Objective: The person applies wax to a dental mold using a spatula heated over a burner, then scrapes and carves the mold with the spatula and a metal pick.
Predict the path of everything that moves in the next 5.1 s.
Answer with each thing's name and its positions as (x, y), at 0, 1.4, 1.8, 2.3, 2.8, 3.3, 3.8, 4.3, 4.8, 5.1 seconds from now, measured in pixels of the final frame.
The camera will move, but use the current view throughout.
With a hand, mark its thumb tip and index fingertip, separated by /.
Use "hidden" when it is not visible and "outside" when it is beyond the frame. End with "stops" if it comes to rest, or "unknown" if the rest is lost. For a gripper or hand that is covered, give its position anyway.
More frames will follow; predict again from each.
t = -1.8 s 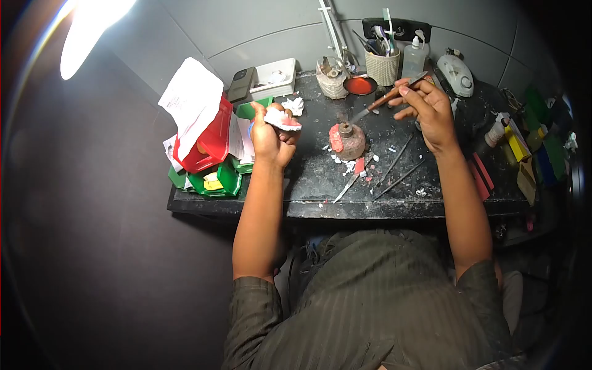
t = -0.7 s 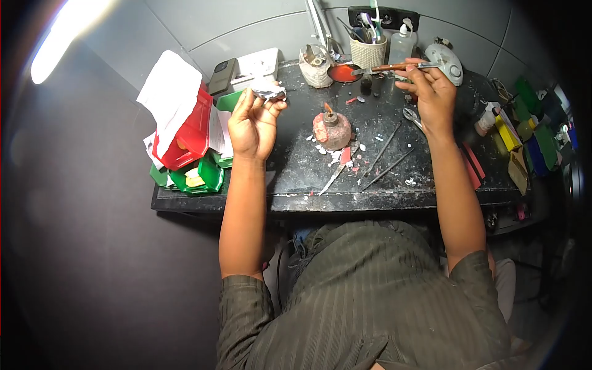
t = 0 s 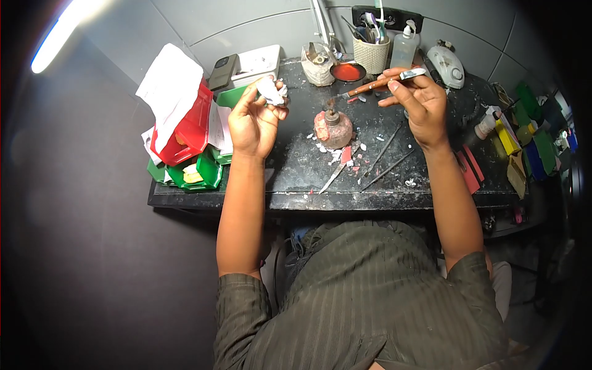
white dental mold with pink wax: (272, 92) (289, 113) (291, 114) (290, 114) (290, 112) (290, 111) (287, 108) (285, 106) (276, 108) (278, 109)
wooden-handled wax spatula: (377, 84) (347, 83) (346, 83) (345, 85) (345, 92) (345, 95) (346, 99) (347, 99) (377, 85) (376, 88)
left hand: (250, 88)/(268, 77) (274, 98)/(293, 95) (275, 99)/(295, 97) (277, 99)/(295, 96) (276, 97)/(295, 96) (275, 95)/(293, 95) (270, 94)/(289, 92) (269, 94)/(287, 90) (260, 93)/(283, 90) (262, 94)/(286, 92)
right hand: (394, 83)/(386, 72) (365, 82)/(355, 70) (366, 81)/(356, 68) (366, 84)/(356, 71) (365, 91)/(355, 76) (366, 95)/(356, 79) (362, 103)/(356, 85) (362, 104)/(356, 87) (395, 81)/(390, 71) (392, 82)/(387, 74)

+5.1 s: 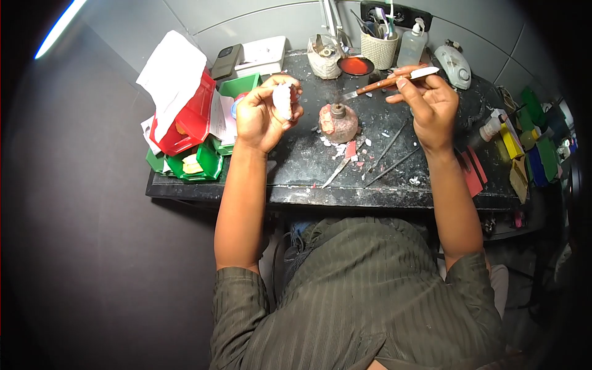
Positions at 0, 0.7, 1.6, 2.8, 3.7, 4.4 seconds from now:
wooden-handled wax spatula: (386, 83) (353, 97) (355, 99) (349, 95) (384, 84) hidden
right hand: (402, 78)/(397, 70) (370, 102)/(364, 87) (369, 105)/(363, 92) (360, 100)/(355, 87) (392, 87)/(390, 76) unknown

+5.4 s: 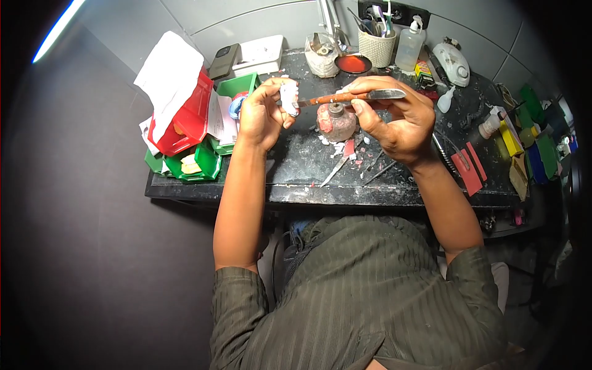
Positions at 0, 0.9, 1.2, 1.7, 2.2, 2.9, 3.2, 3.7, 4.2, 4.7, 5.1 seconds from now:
white dental mold with pink wax: (290, 98) (289, 101) (292, 102) (291, 102) (292, 103) (293, 104) (293, 105) (289, 106) (298, 91) (306, 84) (310, 81)
wooden-handled wax spatula: (347, 97) (377, 83) (355, 94) (345, 97) (344, 98) (345, 95) (357, 88) (383, 80) (396, 76) (408, 75) (417, 74)
left hand: (274, 85)/(291, 83) (277, 85)/(296, 85) (280, 86)/(295, 88) (280, 86)/(294, 88) (281, 87)/(296, 88) (282, 88)/(296, 89) (283, 88)/(297, 90) (282, 90)/(298, 91) (287, 82)/(295, 77) (305, 91)/(304, 71) (303, 91)/(318, 72)
right hand: (360, 102)/(355, 89) (393, 83)/(388, 71) (367, 98)/(364, 87) (357, 105)/(354, 90) (354, 106)/(353, 90) (354, 101)/(353, 88) (364, 94)/(363, 81) (395, 76)/(392, 70) (410, 73)/(407, 68) (416, 73)/(415, 66) (424, 73)/(422, 66)

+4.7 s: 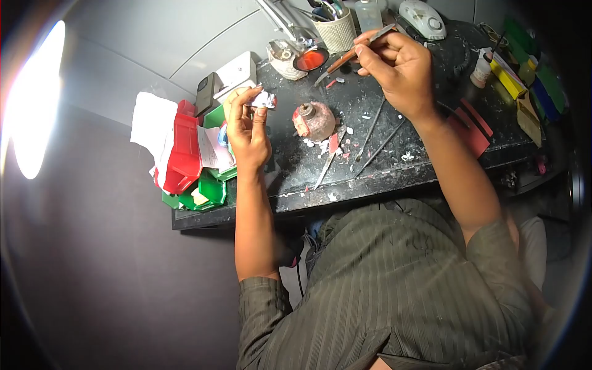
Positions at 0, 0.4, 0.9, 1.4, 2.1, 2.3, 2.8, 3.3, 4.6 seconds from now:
white dental mold with pink wax: (265, 100) (269, 95) (285, 94) (275, 96) (261, 96) (258, 96) (265, 87) (278, 88) (254, 200)
wooden-handled wax spatula: (352, 54) (363, 48) (370, 44) (372, 42) (371, 44) (371, 44) (371, 44) (370, 46) (361, 56)
left hand: (267, 107)/(258, 89) (268, 106)/(271, 85) (277, 106)/(289, 83) (271, 103)/(261, 82) (244, 99)/(253, 83) (241, 96)/(252, 85) (250, 71)/(260, 72) (260, 71)/(271, 72) (250, 191)/(256, 179)
right hand: (360, 48)/(357, 40) (369, 44)/(367, 37) (376, 42)/(372, 33) (378, 40)/(375, 32) (379, 40)/(374, 34) (378, 41)/(375, 34) (377, 41)/(374, 34) (377, 43)/(373, 34) (370, 48)/(367, 41)

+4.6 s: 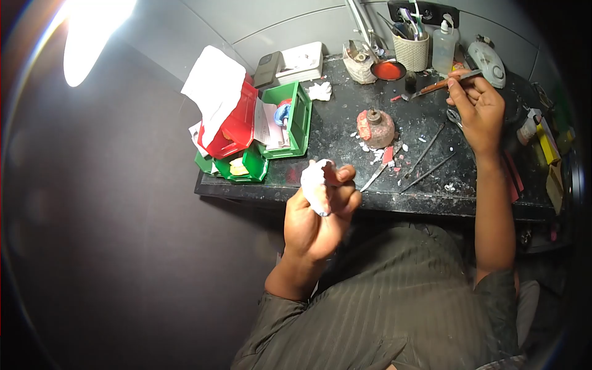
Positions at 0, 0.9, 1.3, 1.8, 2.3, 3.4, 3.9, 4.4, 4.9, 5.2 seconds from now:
white dental mold with pink wax: (318, 185) (327, 191) (310, 150) (309, 104) (332, 144) stops
wooden-handled wax spatula: (441, 85) (442, 86) (443, 87) (421, 90) (406, 99) (369, 134) (368, 135) (366, 137) (366, 133) (367, 129)
left hand: (316, 175)/(328, 165) (319, 184)/(351, 171) (292, 143)/(324, 134) (259, 97)/(324, 103) (276, 139)/(346, 140) (280, 145)/(348, 137) stops
right hand: (450, 81)/(449, 74) (448, 83)/(447, 76) (448, 85)/(447, 77) (434, 89)/(429, 78) (423, 99)/(415, 85) (394, 132)/(383, 115) (391, 134)/(383, 119) (389, 135)/(380, 120) (388, 131)/(380, 116) (388, 127)/(382, 113)

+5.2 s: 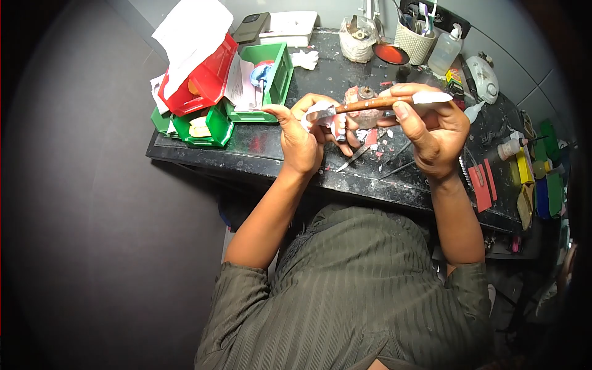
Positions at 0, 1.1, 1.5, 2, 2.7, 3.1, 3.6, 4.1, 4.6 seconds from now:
white dental mold with pink wax: (324, 117) (320, 136) (336, 212) (342, 240) (354, 163) (335, 150) (330, 168) (305, 213) (316, 203)
wooden-handled wax spatula: (377, 104) (450, 80) (445, 87) (437, 104) (421, 115) stops
flat metal carving pick: (353, 157) (353, 157) (353, 157) (353, 157) (353, 157) (353, 157) (374, 148) (398, 139) (424, 128)
left hand: (261, 106)/(337, 109) (257, 112)/(338, 131) (250, 154)/(361, 208) (230, 185)/(371, 240) (320, 145)/(359, 144) (293, 142)/(335, 128) (283, 149)/(338, 154) (261, 218)/(332, 198) (320, 221)/(339, 190)
right hand: (401, 107)/(396, 91) (476, 86)/(472, 76) (457, 86)/(456, 79) (444, 93)/(445, 102) (463, 162)/(466, 150) (426, 182)/(430, 155) (373, 186)/(360, 167) (371, 169)/(364, 160) (431, 128)/(433, 121)

